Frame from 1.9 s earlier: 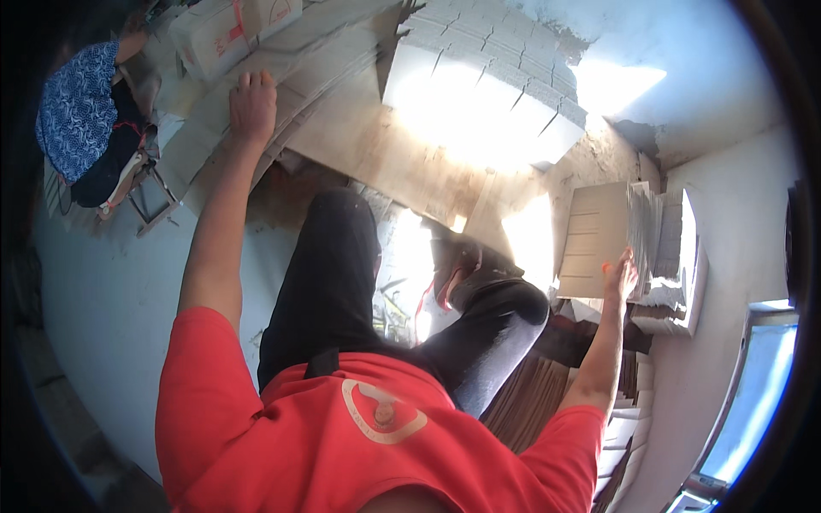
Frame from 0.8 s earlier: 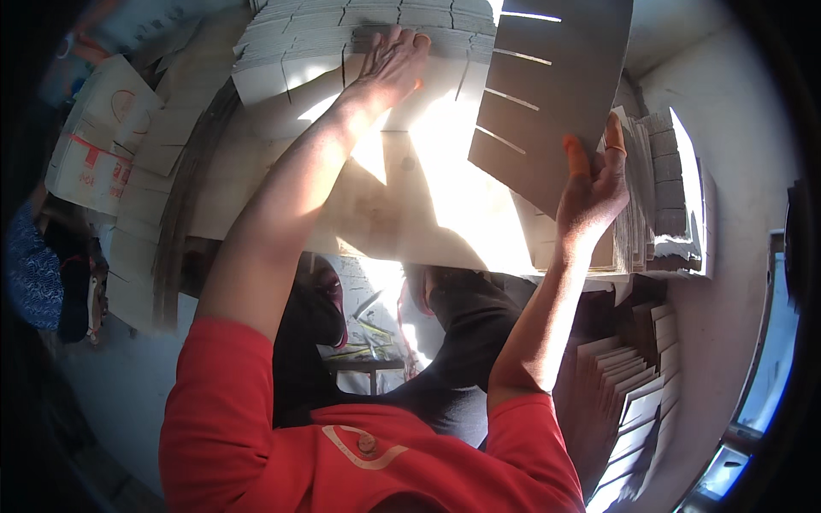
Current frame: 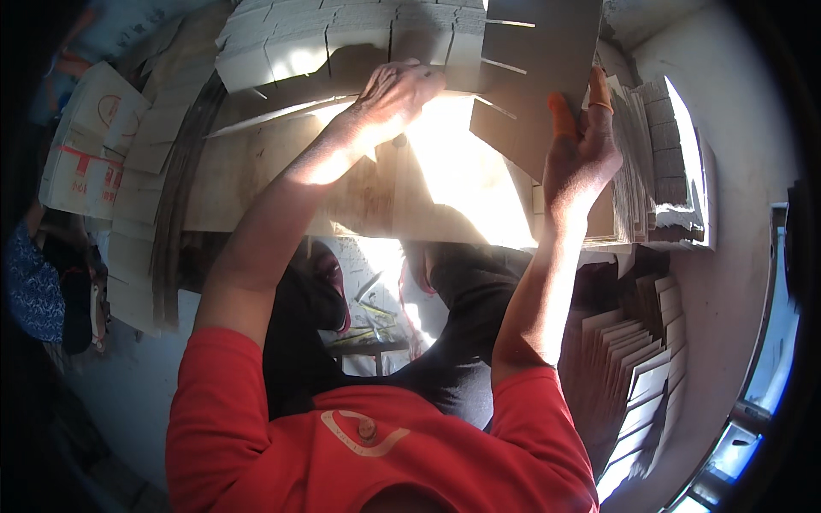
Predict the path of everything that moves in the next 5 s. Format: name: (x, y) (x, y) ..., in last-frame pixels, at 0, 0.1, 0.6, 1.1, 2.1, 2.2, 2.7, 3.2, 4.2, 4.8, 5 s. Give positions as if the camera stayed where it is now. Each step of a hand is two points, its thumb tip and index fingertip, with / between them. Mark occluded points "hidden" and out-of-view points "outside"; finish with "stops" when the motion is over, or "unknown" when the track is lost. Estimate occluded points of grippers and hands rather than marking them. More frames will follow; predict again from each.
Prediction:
short slotted cardboard divider: (539, 77) (534, 76) (515, 76) (490, 72) (517, 54) (514, 54) (534, 67) (533, 73) (516, 80) (504, 70) (503, 68)
long slotted cardboard strip: (346, 100) (343, 103) (343, 145) (356, 151) (391, 170) (389, 173) (406, 199) (408, 210) (409, 219) stops
long slotted cardboard strip: hidden hidden hidden hidden (324, 64) (321, 72) (330, 95) (336, 93) (365, 107) (397, 169) (397, 173)
left hand: (422, 89)/(426, 87) (427, 97)/(429, 93) (460, 170)/(458, 156) (453, 177)/(457, 168) (396, 42)/(406, 35) (399, 49)/(404, 45) (403, 72)/(418, 68) (426, 84)/(431, 74) (461, 146)/(467, 140) (412, 47)/(407, 13) (397, 43)/(407, 21)
right hand: (558, 100)/(591, 69) (551, 100)/(586, 69) (533, 120)/(551, 116) (519, 133)/(526, 123) (541, 136)/(538, 106) (539, 137)/(538, 107) (556, 155)/(560, 120) (552, 154)/(565, 127) (513, 151)/(552, 113) (508, 153)/(520, 127) (504, 147)/(516, 126)

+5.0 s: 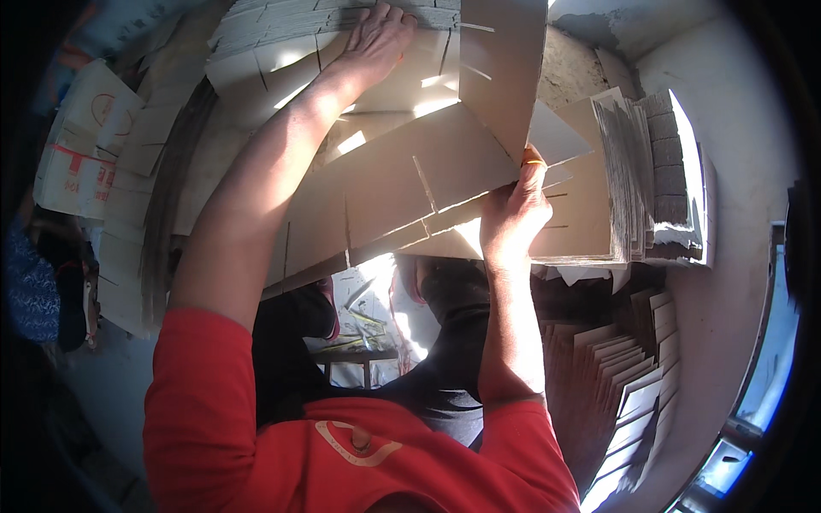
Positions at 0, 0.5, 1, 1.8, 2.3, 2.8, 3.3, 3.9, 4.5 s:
short slotted cardboard divider: (500, 77) (495, 90) (510, 95) (512, 104) (496, 88) (495, 87) (498, 110) (497, 125) (485, 161)
long slotted cardboard strip: (398, 237) (393, 244) (396, 255) (398, 247) (391, 242) (386, 249) (393, 252) (398, 270) (387, 268)
long slotted cardboard strip: (385, 186) (379, 197) (389, 206) (393, 205) (384, 210) (378, 217) (385, 213) (390, 228) (380, 239)
long slotted cardboard strip: (321, 58) (316, 82) (327, 91) (325, 152) (379, 161) (375, 162) (382, 167) (383, 181) (381, 193)
long slotted cardboard strip: hidden hidden hidden hidden (318, 56) (318, 65) (321, 76) (324, 93) (338, 102)
left hand: (392, 48)/(403, 25) (407, 71)/(414, 66) (425, 91)/(442, 86) (462, 136)/(454, 104) (398, 46)/(404, 25) (407, 47)/(415, 41) (416, 60)/(425, 59) (413, 80)/(426, 75) (420, 91)/(421, 91)
right hand: (497, 161)/(512, 140) (508, 162)/(511, 139) (511, 178)/(522, 146) (505, 173)/(519, 149) (504, 183)/(511, 148) (505, 179)/(513, 143) (501, 192)/(526, 145) (507, 191)/(519, 163) (500, 196)/(507, 164)

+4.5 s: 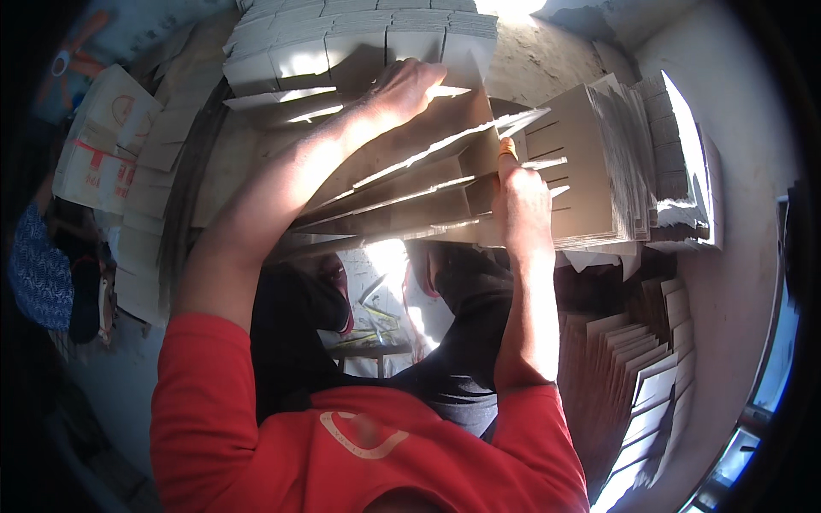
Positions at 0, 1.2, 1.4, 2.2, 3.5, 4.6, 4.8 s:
short slotted cardboard divider: (481, 141) (488, 240) stops
long slotted cardboard strip: (391, 236) (332, 277) (332, 277) (332, 277) (347, 228) (344, 210) (344, 210)
long slotted cardboard strip: (385, 209) (324, 174) stops
long slotted cardboard strip: (385, 169) (330, 122) stops
long slotted cardboard strip: (346, 97) (327, 104) (327, 104) (327, 104) (327, 104) (331, 85) (333, 89)
short slotted cardboard divider: (571, 167) (575, 171) (571, 161) (586, 158) (486, 137) (455, 116) (451, 116)
left hand: (421, 86)/(422, 86) (302, 166)/(298, 134) (322, 213)/(311, 172) (316, 194)/(314, 161) (347, 183)/(349, 167) (317, 84)/(329, 73) (319, 86)/(328, 79)
right hand: (501, 179)/(506, 148) (597, 202)/(612, 189) (603, 191)/(616, 186) (631, 178)/(637, 171) (532, 161)/(563, 99) (513, 162)/(541, 96) (512, 166)/(539, 99)

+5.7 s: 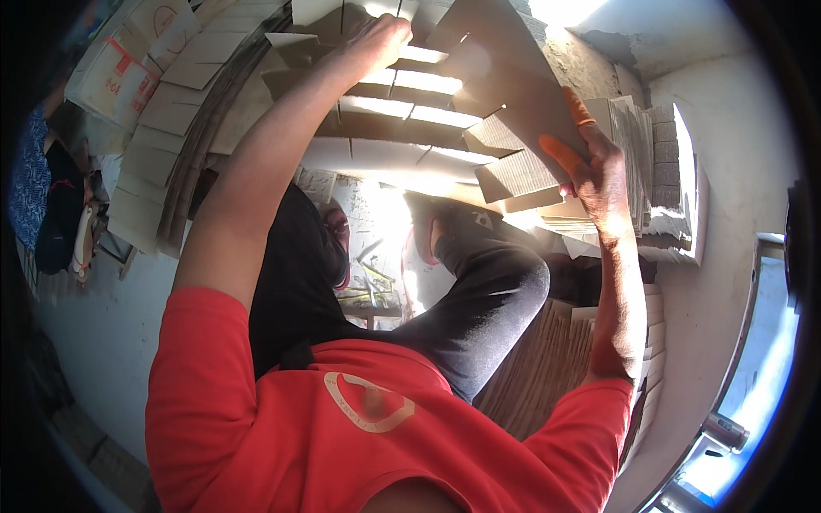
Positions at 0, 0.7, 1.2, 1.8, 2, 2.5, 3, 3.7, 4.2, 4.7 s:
long slotted cardboard strip: (404, 54) (366, 36) stops
short slotted cardboard divider: (513, 103) (477, 188) stops
short slotted cardboard divider: hidden (583, 152) (591, 151) (520, 81) (490, 72) (463, 79) (418, 82) (411, 97) stops
short slotted cardboard divider: hidden hidden hidden hidden hidden hidden hidden (586, 160) (619, 134) (470, 64)
left hand: (393, 42)/(392, 41) (380, 49)/(385, 18) (350, 120)/(351, 86) (369, 141)/(372, 123) (371, 143)/(372, 128) (370, 138)/(376, 125) (373, 134)/(378, 121) (343, 136)/(350, 100) (330, 132)/(333, 96) (319, 133)/(319, 108)
right hand: (549, 147)/(562, 94) (593, 161)/(607, 144) (612, 182)/(628, 180) (580, 121)/(596, 89) (553, 96)/(565, 64) (518, 92)/(528, 50) (448, 125)/(443, 88) (606, 178)/(621, 169) (627, 188)/(640, 192) (545, 109)/(577, 57)

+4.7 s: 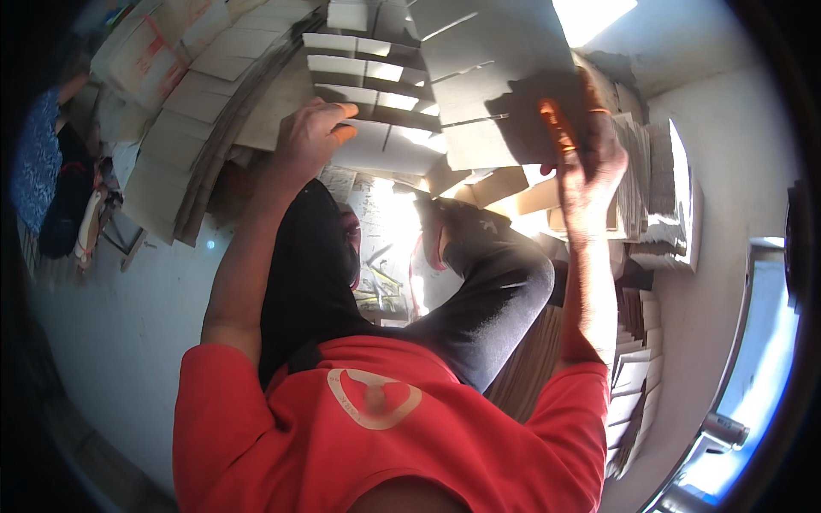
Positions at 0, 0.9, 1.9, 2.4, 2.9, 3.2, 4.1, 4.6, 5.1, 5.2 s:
short slotted cardboard divider: (542, 196) (542, 196) (542, 196) (496, 131) hidden hidden hidden hidden hidden hidden
long slotted cardboard strip: (410, 151) (402, 154) (425, 153) (436, 152) hidden hidden hidden hidden hidden hidden
long slotted cardboard strip: (404, 109) (404, 109) (404, 109) (429, 113) hidden hidden hidden hidden hidden hidden
long slotted cardboard strip: (391, 74) (391, 74) (391, 74) (425, 77) hidden hidden hidden hidden hidden hidden
long slotted cardboard strip: (382, 47) (382, 47) (382, 47) (420, 53) hidden hidden hidden hidden hidden hidden
short slotted cardboard divider: (498, 186) (498, 186) (498, 186) (461, 122) hidden hidden hidden hidden hidden hidden
short slotted cardboard divider: (446, 177) (446, 177) (446, 177) (420, 96) hidden hidden hidden hidden hidden hidden
short slotted cardboard divider: (498, 77) (420, 64) (380, 99) (383, 105) hidden hidden hidden hidden hidden hidden
short slotted cardboard divider: hidden hidden hidden hidden (586, 176) (586, 176) (586, 176) (586, 176) (605, 155) (623, 146)
left hand: (350, 132)/(351, 108) (356, 128)/(359, 114) (362, 123)/(365, 109) (365, 106)/(374, 51) (374, 96)/(374, 87) (232, 96)/(233, 72) (266, 109)/(252, 73) (391, 76)/(405, 50) (459, 48)/(462, 28) (471, 44)/(475, 18)
right hand: (559, 116)/(586, 75) (454, 70)/(468, 25) (397, 137)/(401, 94) (478, 75)/(515, 55) (453, 131)/(457, 118) (523, 172)/(538, 144) (596, 249)/(610, 241) (597, 203)/(616, 199) (623, 196)/(633, 204) (636, 192)/(644, 199)

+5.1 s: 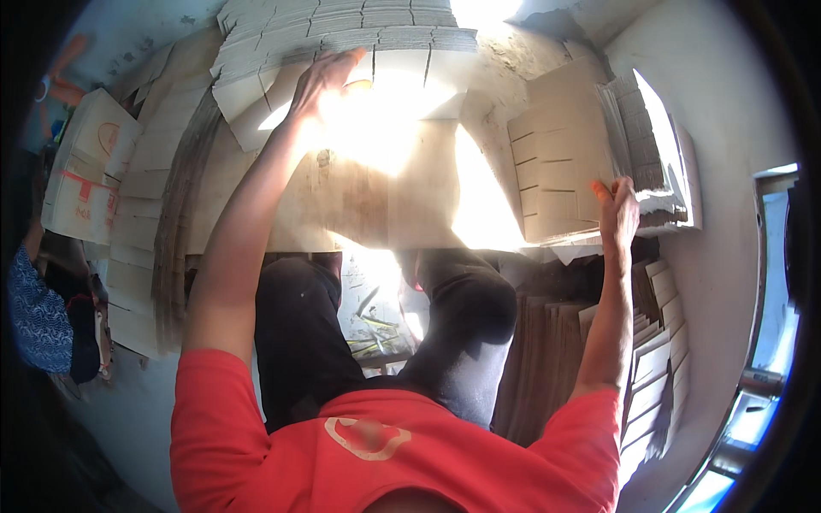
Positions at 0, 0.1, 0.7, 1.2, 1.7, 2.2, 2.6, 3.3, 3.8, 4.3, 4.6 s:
short slotted cardboard divider: (568, 144) (587, 130) (521, 75) (523, 75) (508, 80) (505, 90) (497, 94) (497, 79) (479, 66) (484, 73) (487, 76)
long slotted cardboard strip: hidden (348, 78) (336, 80) (335, 85) (328, 110) (326, 136) (336, 143) (383, 171) (377, 172) (381, 189) (381, 198)
long slotted cardboard strip: hidden hidden hidden hidden hidden hidden hidden hidden (317, 82) (318, 110) (324, 117)
left hand: (361, 82)/(358, 57) (374, 71)/(369, 39) (385, 58)/(391, 46) (389, 58)/(404, 47) (390, 86)/(388, 80) (397, 117)/(396, 117) (419, 135)/(417, 134) (439, 141)/(433, 116) (386, 62)/(394, 53) (396, 83)/(399, 80) (402, 90)/(408, 89)
right hand: (602, 183)/(616, 188) (615, 178)/(627, 182) (550, 123)/(567, 110) (544, 133)/(551, 127) (530, 130)/(548, 118) (530, 138)/(552, 115) (522, 137)/(535, 117) (501, 135)/(511, 133) (501, 136)/(515, 107) (513, 145)/(522, 111) (514, 158)/(526, 122)

